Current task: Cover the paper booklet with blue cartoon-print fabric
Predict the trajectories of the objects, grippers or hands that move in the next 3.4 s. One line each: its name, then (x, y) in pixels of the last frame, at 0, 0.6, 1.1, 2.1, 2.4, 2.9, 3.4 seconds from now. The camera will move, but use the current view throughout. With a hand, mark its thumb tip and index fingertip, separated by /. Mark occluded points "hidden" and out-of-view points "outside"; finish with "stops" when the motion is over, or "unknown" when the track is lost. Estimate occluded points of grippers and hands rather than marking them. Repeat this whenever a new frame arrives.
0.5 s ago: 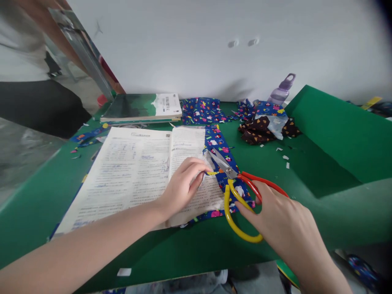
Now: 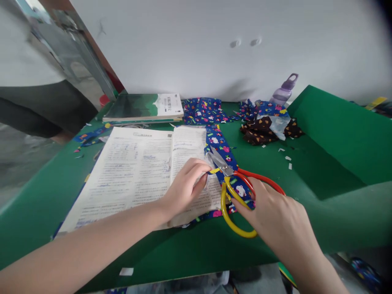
scissors with red and yellow handles: (235, 184) (232, 175) (227, 169) (230, 155) (236, 132) (249, 134) (247, 139)
narrow strip of blue printed fabric: (212, 171) (213, 171) (215, 173) (207, 165) (204, 168) (205, 167) (207, 171)
left hand: (205, 175)/(213, 173) (207, 176)/(214, 176) (207, 176)/(216, 178) (207, 178)/(216, 182) (211, 183)/(217, 188) (212, 190)/(223, 192) (215, 197)/(218, 196)
right hand: (239, 199)/(250, 188) (237, 190)/(247, 177) (230, 180)/(241, 175) (235, 167)/(243, 157) (241, 143)/(245, 135) (250, 143)/(249, 138) (247, 147)/(244, 144)

